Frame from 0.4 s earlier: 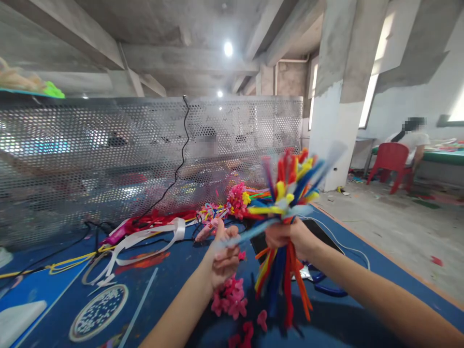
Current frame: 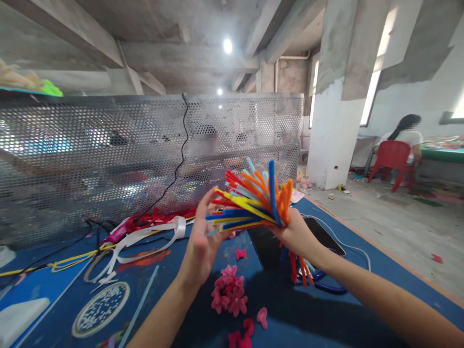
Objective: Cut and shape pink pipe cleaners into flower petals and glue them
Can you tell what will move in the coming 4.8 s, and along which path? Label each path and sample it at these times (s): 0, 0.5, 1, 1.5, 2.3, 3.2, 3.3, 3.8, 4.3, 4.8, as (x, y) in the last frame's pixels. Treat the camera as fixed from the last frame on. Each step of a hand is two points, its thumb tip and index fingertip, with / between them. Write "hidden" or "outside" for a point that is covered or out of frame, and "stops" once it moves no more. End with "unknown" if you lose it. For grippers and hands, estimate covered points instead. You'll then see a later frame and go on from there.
bundle of multicolored pipe cleaners: (270, 213) (264, 225) (264, 224) (268, 216) (269, 212) (277, 214) (277, 216) (279, 224) stops
left hand: (210, 237)/(219, 192) (243, 240)/(249, 236) (243, 240)/(251, 236) (211, 216)/(212, 214) (187, 207)/(189, 203) (214, 223)/(216, 223) (209, 223)/(214, 221) (248, 255)/(252, 258) (232, 239)/(236, 242) (244, 247)/(246, 247)
right hand: (268, 225)/(262, 222) (259, 245)/(249, 231) (259, 244)/(252, 233) (270, 226)/(269, 225) (279, 217)/(278, 216) (281, 214)/(278, 216) (279, 212)/(277, 216) (270, 220)/(269, 221) (271, 218)/(270, 219) (269, 221)/(267, 222)

